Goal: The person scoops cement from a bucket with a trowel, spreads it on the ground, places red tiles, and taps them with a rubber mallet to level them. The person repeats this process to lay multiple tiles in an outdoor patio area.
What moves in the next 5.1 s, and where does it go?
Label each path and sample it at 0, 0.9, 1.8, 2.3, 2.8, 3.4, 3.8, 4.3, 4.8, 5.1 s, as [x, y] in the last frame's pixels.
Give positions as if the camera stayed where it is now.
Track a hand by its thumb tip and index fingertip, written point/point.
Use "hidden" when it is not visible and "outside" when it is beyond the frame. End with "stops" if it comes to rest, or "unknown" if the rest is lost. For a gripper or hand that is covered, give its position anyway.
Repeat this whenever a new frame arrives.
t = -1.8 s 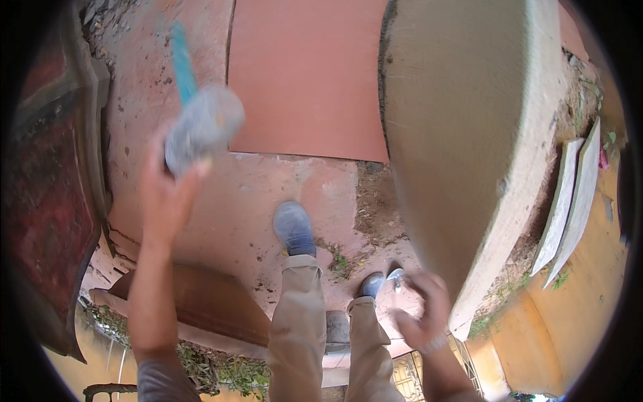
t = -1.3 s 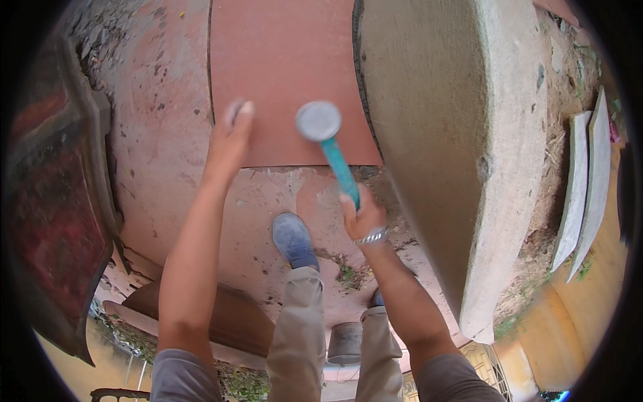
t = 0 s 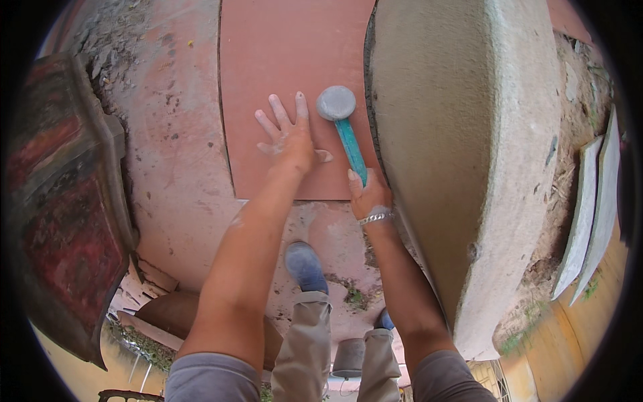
rubber mallet with teal handle: [343, 121] [375, 191] [364, 196] [363, 195] [361, 134] [344, 94] [321, 76] [337, 85] [362, 107] [327, 165]
right hand: [349, 177]/[363, 174] [373, 234]/[384, 230] [370, 242]/[383, 236] [368, 238]/[381, 231] [352, 185]/[363, 182] [346, 156]/[358, 156] [327, 127]/[340, 130] [344, 135]/[357, 135] [359, 173]/[370, 171] [341, 217]/[353, 209]

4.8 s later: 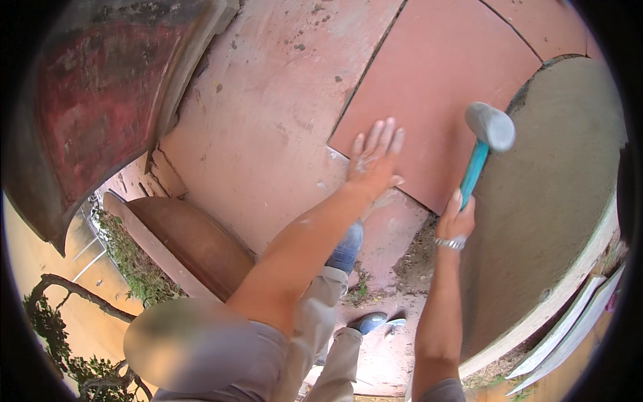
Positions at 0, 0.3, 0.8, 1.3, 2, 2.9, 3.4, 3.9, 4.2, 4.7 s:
rubber mallet with teal handle: [484, 142] [423, 166] [407, 185] [415, 184] [426, 195] [389, 230] [305, 287] [300, 283] [305, 282] [306, 279]
pointed steel trowel: [396, 324] [396, 324] [396, 324] [396, 324] [396, 324] [396, 324] [397, 319] [426, 296] [447, 267] [437, 269]
left hand: [402, 175]/[403, 128] [377, 175]/[377, 137] [376, 173]/[378, 136] [376, 174]/[378, 136] [369, 172]/[373, 133] [370, 174]/[346, 152] [310, 297]/[302, 291] [308, 284]/[294, 282] [311, 285]/[302, 283] [313, 284]/[304, 282]
right hand: [454, 191]/[456, 194] [412, 217]/[421, 216] [402, 233]/[412, 233] [408, 230]/[418, 232] [412, 237]/[419, 239] [349, 283]/[359, 276] [384, 332]/[397, 326] [401, 321]/[410, 317] [420, 288]/[431, 286] [411, 287]/[423, 283]

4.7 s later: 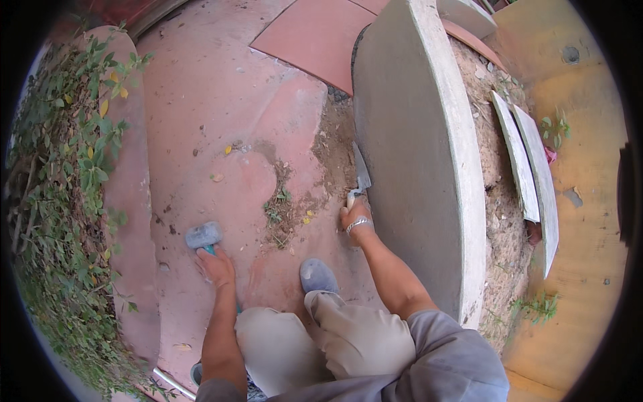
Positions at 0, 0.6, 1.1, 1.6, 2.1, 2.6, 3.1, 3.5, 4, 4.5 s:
pointed steel trowel: [361, 173] [366, 161] [349, 174] [334, 141] [338, 189] [346, 170] [348, 170] [346, 151] [306, 170] [317, 209]
right hand: [343, 210]/[354, 204] [352, 201]/[363, 198] [334, 210]/[346, 204] [339, 185]/[347, 179] [340, 236]/[344, 230] [337, 220]/[346, 213] [349, 221]/[355, 213] [338, 193]/[346, 188] [318, 201]/[324, 196] [329, 238]/[331, 234]

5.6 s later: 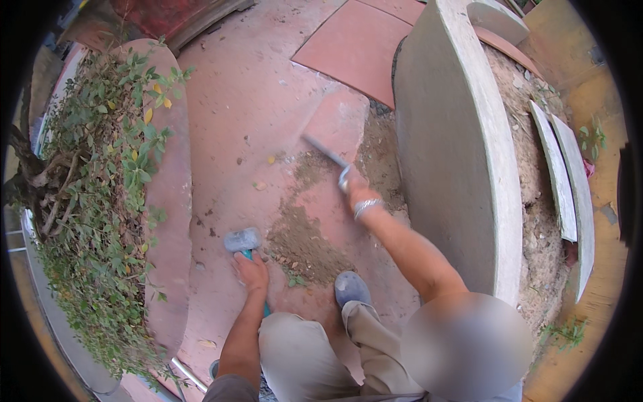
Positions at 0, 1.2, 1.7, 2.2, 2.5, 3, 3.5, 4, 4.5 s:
rubber mallet with teal handle: [244, 248] [244, 247] [241, 246] [224, 237] [226, 237] [231, 250] stops
pointed steel trowel: [331, 156] [328, 194] [374, 191] [383, 233] [382, 241] [394, 240] [425, 219] [387, 211] [356, 206]
left hand: [255, 253]/[242, 255] [253, 252]/[241, 253] [250, 248]/[236, 247] [235, 243]/[216, 242] [252, 247]/[227, 237] [324, 256]/[314, 233] [271, 380]/[270, 353] outside outside/[221, 398]
right hand: [353, 193]/[354, 191] [347, 233]/[351, 224] [368, 239]/[377, 232] [375, 275]/[385, 269] [377, 286]/[386, 278] [386, 279]/[395, 273] [400, 263]/[413, 260] [380, 255]/[391, 242] [368, 243]/[379, 235]

